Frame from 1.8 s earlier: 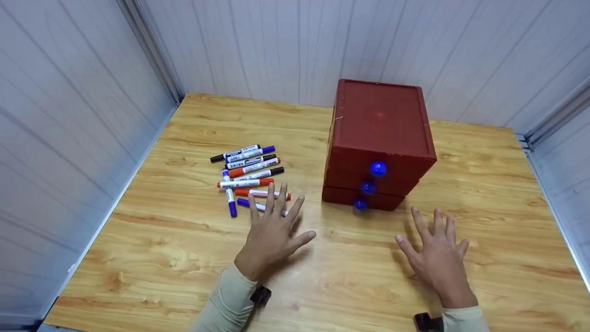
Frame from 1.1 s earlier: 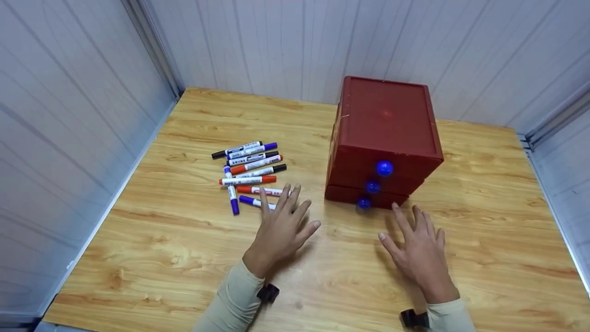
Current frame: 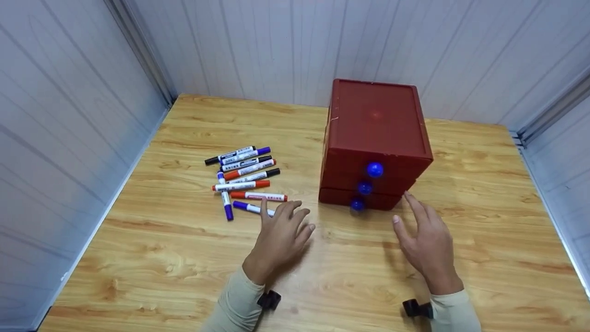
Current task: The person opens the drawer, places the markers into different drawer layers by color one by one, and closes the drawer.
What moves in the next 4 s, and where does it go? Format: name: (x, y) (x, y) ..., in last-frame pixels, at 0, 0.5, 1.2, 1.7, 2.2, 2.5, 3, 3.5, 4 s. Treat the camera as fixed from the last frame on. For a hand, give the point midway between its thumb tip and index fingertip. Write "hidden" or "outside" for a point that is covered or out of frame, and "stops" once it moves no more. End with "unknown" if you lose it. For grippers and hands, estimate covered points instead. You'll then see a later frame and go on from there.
left hand: (308, 217) (311, 219) (316, 215) (315, 215) (318, 217) (320, 219) (330, 220) (350, 205) (357, 205)
right hand: (398, 204) (422, 186) (416, 161) (410, 159) (405, 162) stops

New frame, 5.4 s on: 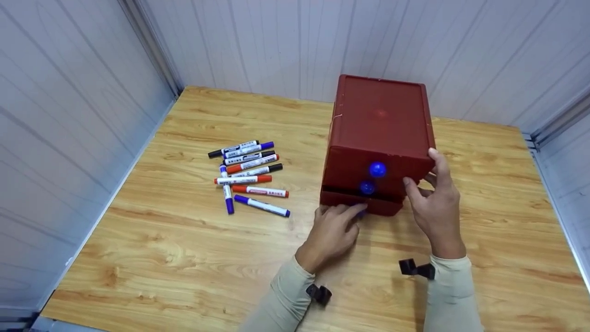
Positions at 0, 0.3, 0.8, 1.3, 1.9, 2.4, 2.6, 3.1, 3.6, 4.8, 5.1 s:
left hand: (359, 212) (359, 215) (361, 214) (360, 216) (361, 220) (360, 221) (360, 223) (359, 223) (360, 222) (358, 227) (356, 226)

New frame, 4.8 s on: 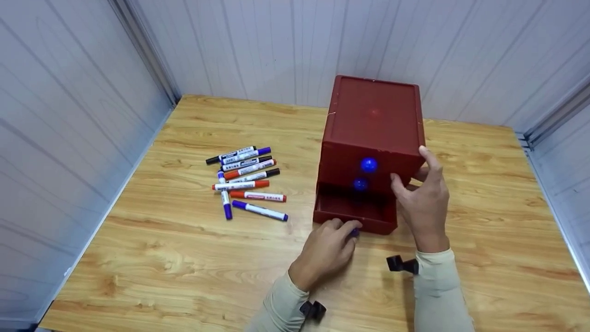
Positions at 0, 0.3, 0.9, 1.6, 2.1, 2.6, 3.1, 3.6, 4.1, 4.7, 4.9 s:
dark red drawer with blue knob: (356, 210) (355, 212) (355, 213) (355, 213) (354, 215) (353, 218) (353, 221) (352, 223) stops
left hand: (355, 229) (353, 228) (352, 231) (354, 232) (351, 236) (351, 239) (350, 246) (349, 252) (348, 255) (340, 258) (329, 255)

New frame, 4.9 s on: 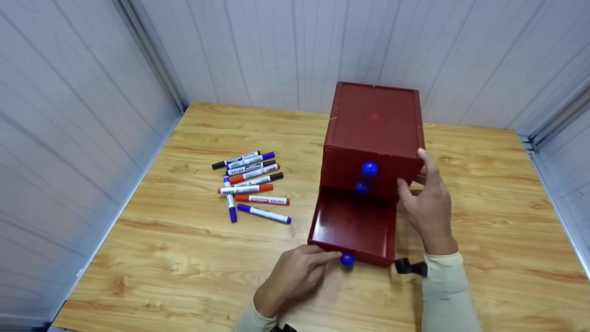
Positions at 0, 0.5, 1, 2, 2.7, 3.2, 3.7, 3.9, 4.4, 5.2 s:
white marker with red cap: (262, 199) (262, 199) (262, 199) (262, 199) (262, 199) (276, 197) (277, 199) (277, 198) (281, 192) (283, 185)
left hand: (331, 257) (300, 248) (284, 233) (268, 206) (268, 201) (271, 199) (273, 200) (273, 199) (276, 193) (279, 186)

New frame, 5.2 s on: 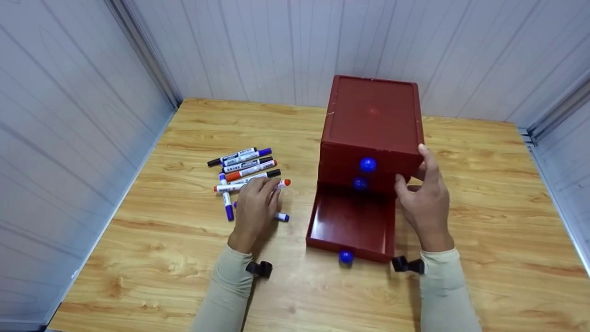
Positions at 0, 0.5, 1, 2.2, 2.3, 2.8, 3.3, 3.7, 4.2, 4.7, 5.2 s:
white marker with red cap: (279, 185) (279, 188) (279, 189) (272, 185) (272, 185) (280, 187) (300, 195) (312, 201) (331, 208) (342, 213) (357, 221)
left hand: (276, 183) (277, 186) (277, 187) (272, 182) (272, 182) (281, 184) (303, 192) (315, 196) (335, 203) (349, 208) (360, 217)

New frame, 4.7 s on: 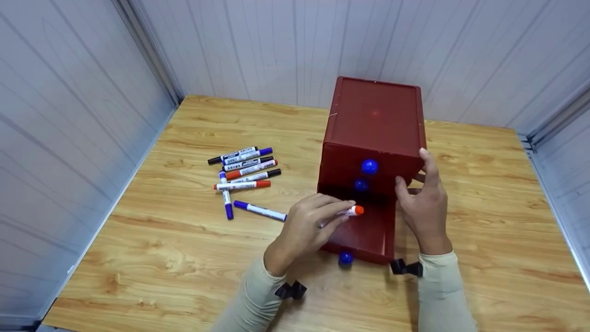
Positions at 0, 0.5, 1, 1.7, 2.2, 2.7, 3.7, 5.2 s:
white marker with red cap: (344, 215) (358, 222) (356, 227) (354, 229) (354, 233) (355, 235) (358, 236) hidden
left hand: (350, 209) (361, 218) (358, 224) (355, 226) (355, 231) (357, 232) stops

